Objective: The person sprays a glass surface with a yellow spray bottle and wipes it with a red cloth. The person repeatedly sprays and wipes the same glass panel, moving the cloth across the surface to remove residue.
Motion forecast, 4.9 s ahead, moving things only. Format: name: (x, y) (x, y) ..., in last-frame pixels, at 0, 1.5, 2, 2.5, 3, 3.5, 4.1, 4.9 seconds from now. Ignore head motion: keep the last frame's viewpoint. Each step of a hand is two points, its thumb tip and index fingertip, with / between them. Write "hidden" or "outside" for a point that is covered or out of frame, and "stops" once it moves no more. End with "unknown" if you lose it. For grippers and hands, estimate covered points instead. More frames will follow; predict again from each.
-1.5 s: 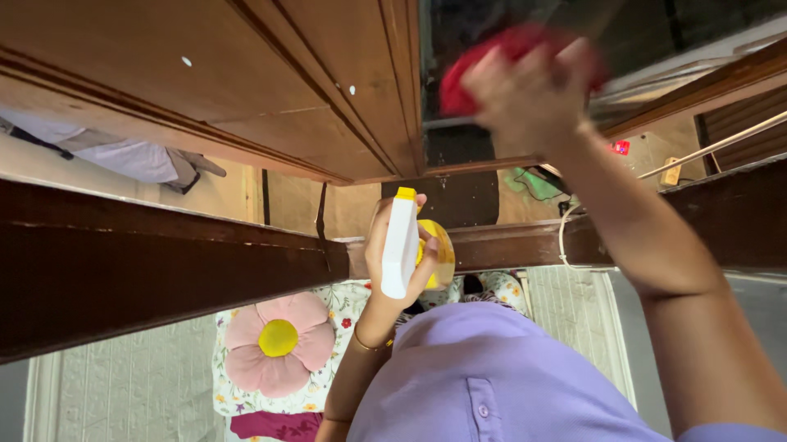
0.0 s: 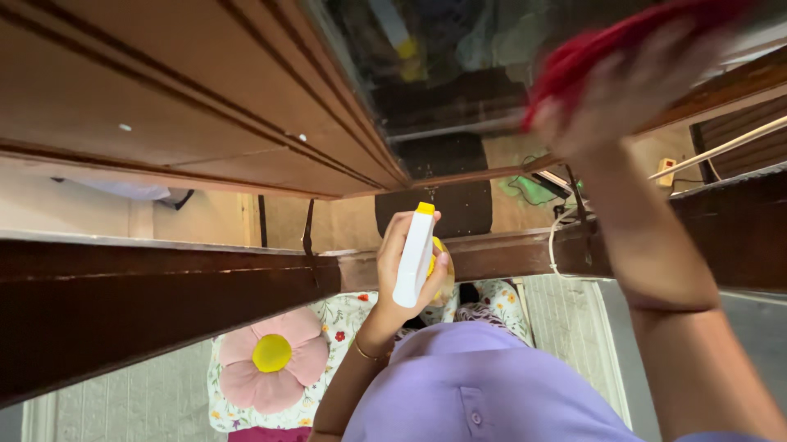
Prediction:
yellow spray bottle with white head: (422, 260) (427, 264) (431, 267) (437, 272) stops
red cloth: (615, 52) (527, 154) (652, 89) (536, 156) (658, 89) (527, 155) (645, 103) (569, 144)
left hand: (443, 253)/(432, 217) (447, 258)/(438, 223) (451, 262)/(441, 228) (458, 266)/(450, 232) stops
right hand: (552, 98)/(621, 65) (493, 163)/(508, 144) (577, 121)/(673, 97) (505, 168)/(542, 155) (604, 111)/(711, 93) (496, 166)/(545, 151) (586, 125)/(690, 97) (539, 150)/(607, 134)

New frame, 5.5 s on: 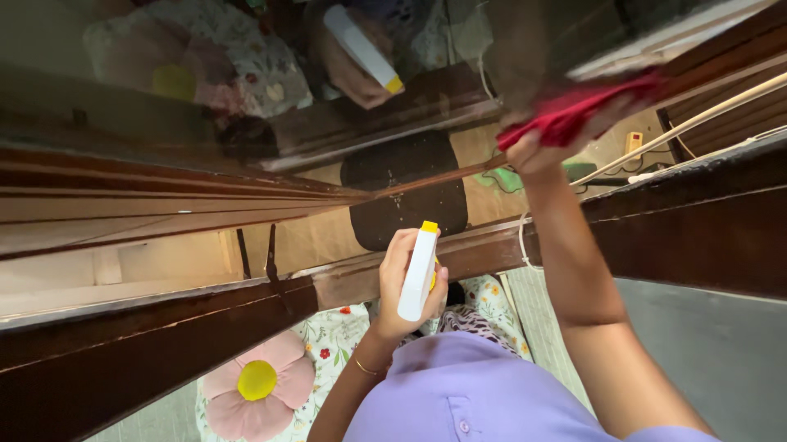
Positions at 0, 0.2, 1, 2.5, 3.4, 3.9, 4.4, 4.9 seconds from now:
yellow spray bottle with white head: (421, 275) (419, 275) (403, 269) (391, 268) (389, 265) (387, 267) (382, 267) (379, 267)
red cloth: (575, 110) (524, 135) (654, 69) (508, 134) (623, 77) (460, 144) (612, 62) (517, 78)
left hand: (441, 267)/(433, 234) (439, 268)/(432, 235) (421, 262)/(408, 231) (406, 257)/(387, 228) (406, 255)/(388, 222) (404, 257)/(379, 223) (397, 254)/(372, 223) (395, 254)/(367, 225)
right hand: (534, 126)/(609, 110) (497, 150)/(538, 136) (617, 93)/(711, 66) (474, 157)/(484, 140) (600, 96)/(671, 80) (438, 165)/(421, 153) (580, 89)/(658, 67) (475, 114)/(512, 82)

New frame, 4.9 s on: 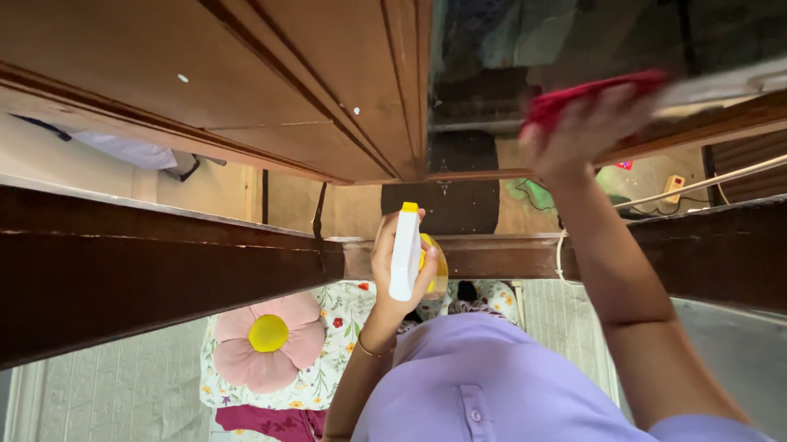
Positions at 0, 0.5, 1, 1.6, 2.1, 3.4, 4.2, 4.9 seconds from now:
yellow spray bottle with white head: (414, 257) (411, 254) (412, 256) (411, 257) (404, 271) (418, 277) (424, 280) (430, 277)
red cloth: (588, 98) (547, 72) (561, 13) (504, 111) (475, 158) (592, 52) (486, 167) (624, 48)
left hand: (432, 248)/(411, 214) (428, 244)/(409, 208) (431, 246)/(412, 210) (428, 248)/(412, 211) (421, 259)/(399, 225) (435, 266)/(423, 235) (441, 271)/(434, 240) (448, 270)/(441, 237)
right hand: (537, 127)/(584, 100) (497, 121)/(506, 73) (571, 22)/outside (453, 135)/(434, 106) (447, 169)/(425, 161) (572, 101)/(648, 34) (473, 182)/(451, 171) (581, 113)/(671, 39)

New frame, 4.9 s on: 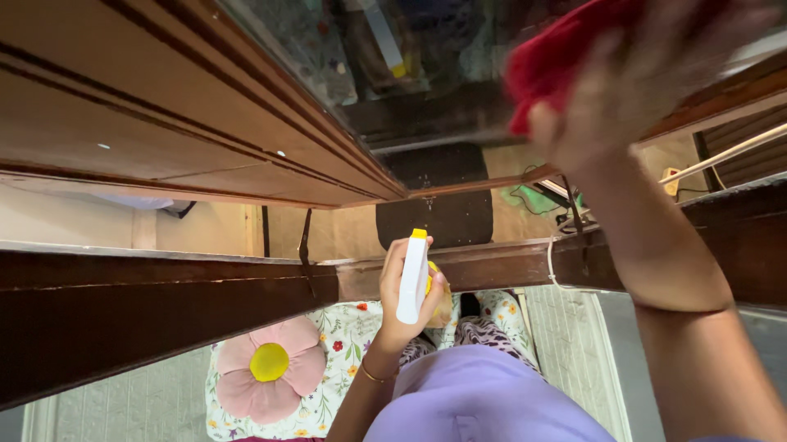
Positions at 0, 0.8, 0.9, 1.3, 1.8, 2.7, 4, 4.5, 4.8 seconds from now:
red cloth: (578, 52) (485, 176) (485, 175) (553, 108) (544, 127) (527, 151) (555, 146) (644, 115) (581, 148)
left hand: (438, 274)/(428, 242) (431, 280)/(422, 248) (428, 281)/(417, 249) (441, 275)/(435, 245) (446, 278)/(441, 246) stops
right hand: (547, 114)/(617, 43) (474, 195)/(454, 184) (475, 194)/(454, 183) (512, 146)/(526, 116) (514, 157)/(515, 132) (499, 170)/(519, 156) (521, 153)/(590, 139) (591, 130)/(698, 107) (541, 162)/(604, 151)

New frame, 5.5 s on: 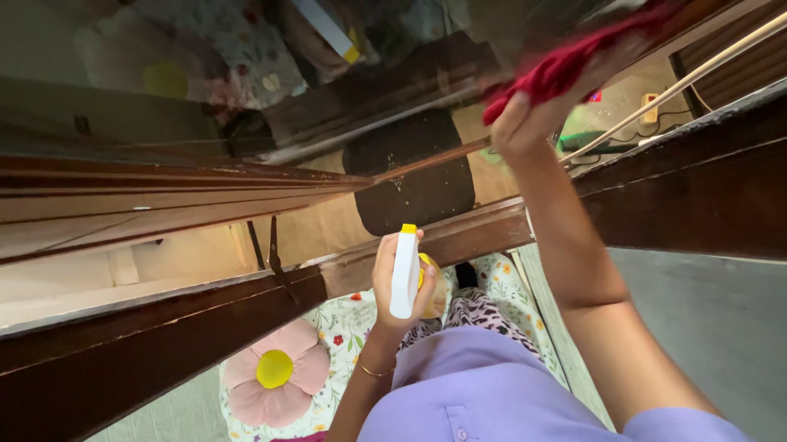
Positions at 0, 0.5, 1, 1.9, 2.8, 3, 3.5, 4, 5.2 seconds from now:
yellow spray bottle with white head: (413, 276) (416, 277) (409, 284) (399, 291) (393, 287) (394, 287) (379, 288) (382, 290) (390, 300)
red cloth: (563, 69) (554, 96) (499, 132) (400, 162) (513, 110) (449, 130) (435, 139) (411, 76) (408, 165)
left hand: (430, 265)/(417, 235) (432, 267)/(420, 237) (422, 273)/(411, 246) (411, 281)/(396, 253) (406, 276)/(390, 251) (408, 275)/(391, 247) (393, 279)/(376, 250) (396, 279)/(380, 250) (401, 288)/(379, 265)
right hand: (523, 90)/(607, 58) (511, 120)/(583, 101) (478, 143)/(517, 120) (391, 183)/(384, 175) (487, 127)/(547, 106) (421, 145)/(458, 121) (425, 159)/(402, 158) (431, 127)/(410, 62) (400, 185)/(380, 182)

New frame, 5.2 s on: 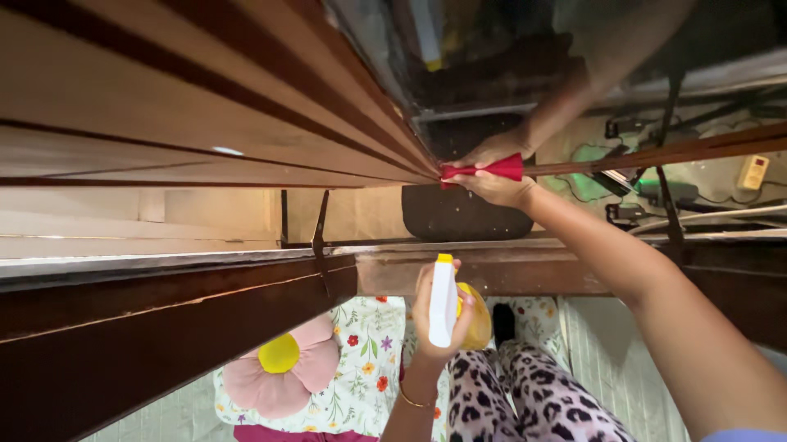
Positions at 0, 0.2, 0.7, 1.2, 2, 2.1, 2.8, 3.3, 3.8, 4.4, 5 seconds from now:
yellow spray bottle with white head: (453, 306) (456, 308) (466, 308) (474, 310) (490, 319) (490, 321) (504, 322) (497, 328) (492, 322) (506, 329) (513, 333)
red cloth: (488, 169) (489, 166) (496, 169) (540, 131) (529, 168) (532, 175) (549, 177) (660, 116) (541, 176) (553, 163) (614, 157)
left hand: (466, 297)/(451, 266) (470, 300)/(456, 269) (482, 300)/(472, 269) (489, 303)/(481, 268) (505, 313)/(498, 282) (505, 315)/(496, 282) (519, 317)/(511, 284) (511, 321)/(507, 289) (505, 317)/(502, 284) (521, 326)/(519, 291) (529, 327)/(528, 293)
right hand: (473, 188)/(454, 179) (480, 177)/(457, 174) (488, 187)/(467, 177) (514, 170)/(522, 132) (518, 186)/(501, 175) (523, 194)/(504, 180) (531, 193)/(518, 177) (583, 171)/(632, 141) (525, 195)/(513, 180) (514, 183)/(549, 160) (561, 178)/(630, 169)

